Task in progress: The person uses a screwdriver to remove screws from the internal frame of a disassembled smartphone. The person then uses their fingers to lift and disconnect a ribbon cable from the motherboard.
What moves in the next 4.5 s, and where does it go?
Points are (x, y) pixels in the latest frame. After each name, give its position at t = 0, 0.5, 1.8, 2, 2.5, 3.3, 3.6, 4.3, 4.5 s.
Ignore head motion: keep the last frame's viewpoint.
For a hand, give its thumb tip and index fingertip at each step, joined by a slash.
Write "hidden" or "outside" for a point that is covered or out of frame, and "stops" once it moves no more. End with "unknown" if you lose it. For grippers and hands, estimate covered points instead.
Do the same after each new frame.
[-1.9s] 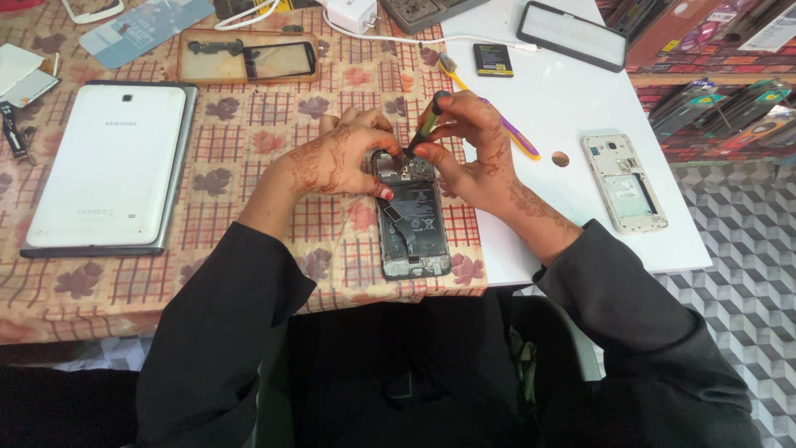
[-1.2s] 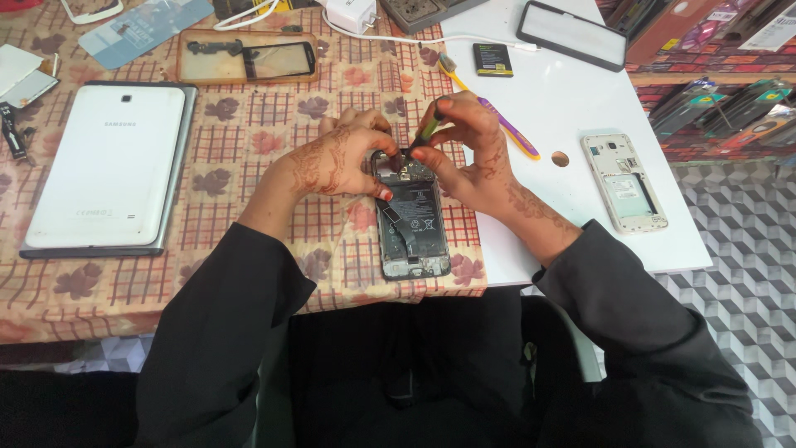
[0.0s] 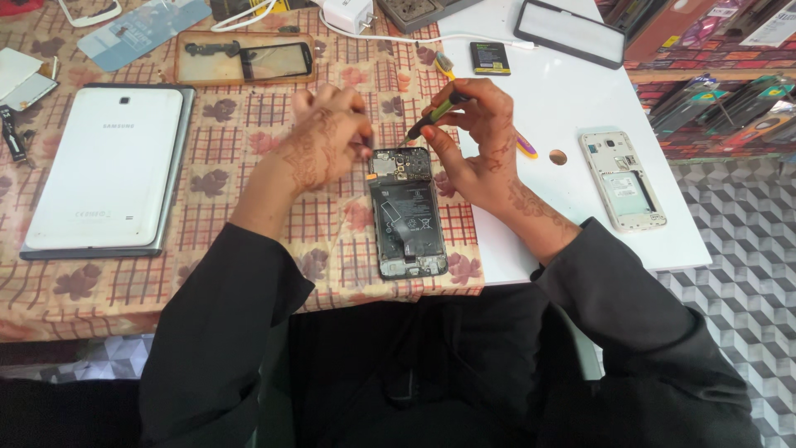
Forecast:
green and black screwdriver: (432, 117) (423, 123) (397, 115) (387, 128) (401, 115) (412, 107) stops
left hand: (367, 159)/(364, 148) (342, 156)/(347, 145) (340, 142)/(339, 129) (336, 140)/(338, 132) (344, 137)/(342, 127) (346, 138)/(344, 125) (380, 143)/(350, 115) (376, 205)/(375, 131) (374, 205)/(373, 134)
right hand: (427, 132)/(460, 86) (418, 142)/(442, 93) (409, 130)/(403, 82) (404, 156)/(386, 102) (401, 144)/(413, 86) (401, 129)/(423, 57) (406, 141)/(428, 68) (405, 137)/(432, 62) (402, 131)/(426, 53)

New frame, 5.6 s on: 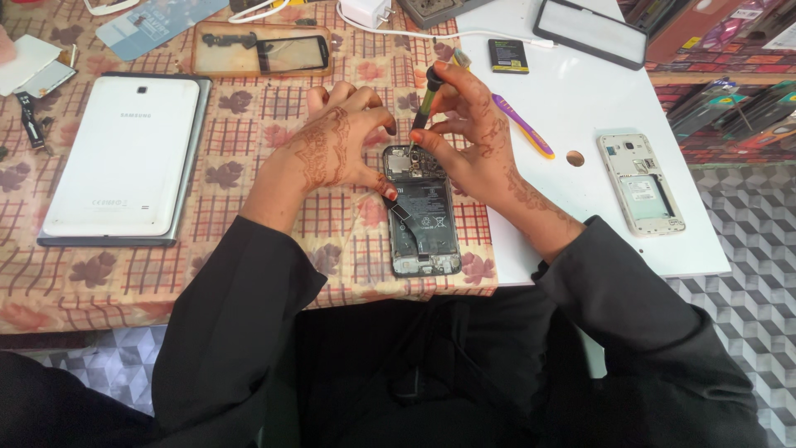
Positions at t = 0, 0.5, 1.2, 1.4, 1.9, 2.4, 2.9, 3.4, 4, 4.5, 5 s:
green and black screwdriver: (424, 109) (426, 112) (435, 106) (440, 105) (448, 81) (438, 114) (427, 114) stops
left hand: (387, 205)/(387, 130) (404, 195)/(398, 139) (401, 166)/(408, 147) (405, 161)/(403, 149) (373, 135)/(372, 121) (341, 139)/(353, 130) (391, 188)/(382, 128) (386, 218)/(392, 135) (389, 220)/(391, 137) (389, 219)/(393, 140) (390, 222)/(406, 150)
right hand: (415, 136)/(436, 62) (416, 136)/(439, 67) (424, 133)/(455, 65) (426, 132)/(461, 64) (441, 114)/(460, 34) (452, 128)/(440, 110) (424, 195)/(424, 154) (432, 208)/(419, 155) (428, 206)/(413, 154) (425, 206)/(416, 169) (435, 208)/(423, 140)

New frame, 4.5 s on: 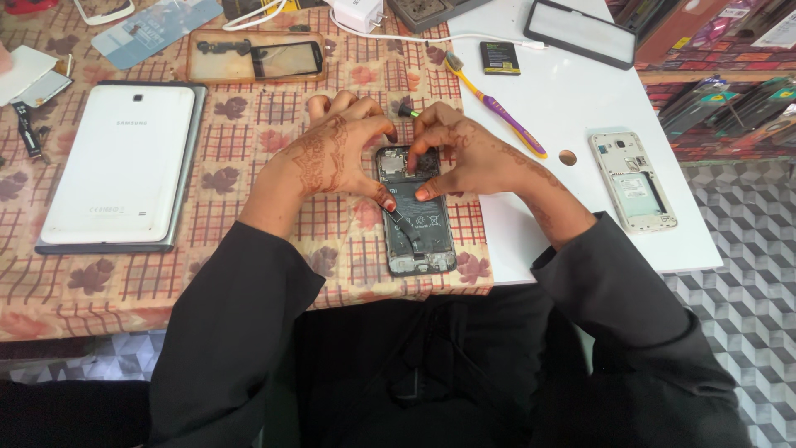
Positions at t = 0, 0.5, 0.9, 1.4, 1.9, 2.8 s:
green and black screwdriver: (418, 116) (418, 116) (436, 112) (437, 106) (445, 92) (433, 106)
left hand: (385, 219)/(388, 141) (386, 222)/(401, 151) (390, 211)/(399, 144) (389, 212)/(400, 151) (387, 213)/(400, 155) (390, 213)/(386, 135)
right hand: (420, 206)/(411, 169) (430, 207)/(417, 141) (445, 135)/(436, 104) (451, 121)/(442, 86) (456, 113)/(455, 72) (420, 164)/(413, 156)

